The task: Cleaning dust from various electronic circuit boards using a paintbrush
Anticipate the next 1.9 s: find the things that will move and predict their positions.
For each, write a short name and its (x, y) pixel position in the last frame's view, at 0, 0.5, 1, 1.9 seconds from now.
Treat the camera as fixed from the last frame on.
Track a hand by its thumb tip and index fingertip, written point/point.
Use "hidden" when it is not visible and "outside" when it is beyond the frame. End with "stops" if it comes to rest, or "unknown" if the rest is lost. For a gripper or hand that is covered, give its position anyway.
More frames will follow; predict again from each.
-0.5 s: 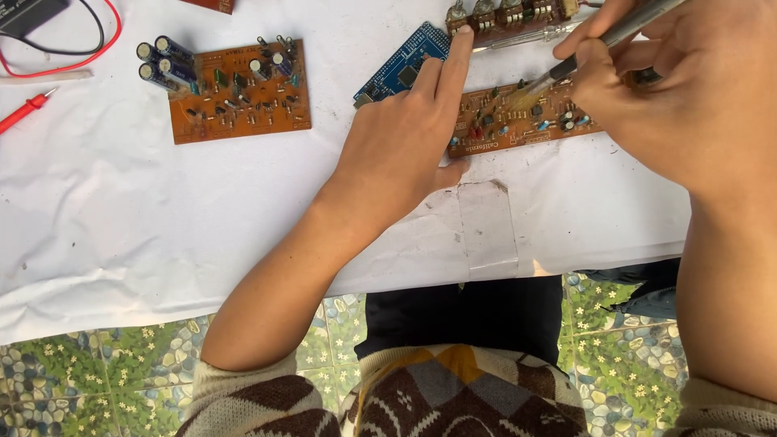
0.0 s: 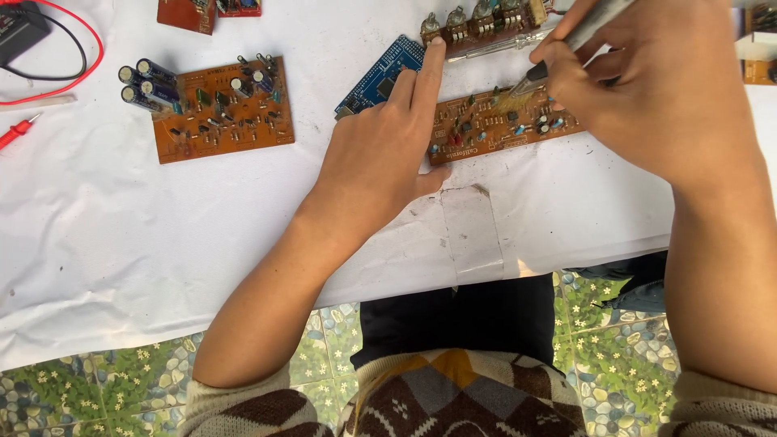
paintbrush with gray handle: (578, 36) (609, 39) (607, 48) (615, 41)
right hand: (552, 50)/(576, 64) (569, 42)/(588, 41) (562, 60)/(595, 31) (584, 60)/(601, 38)

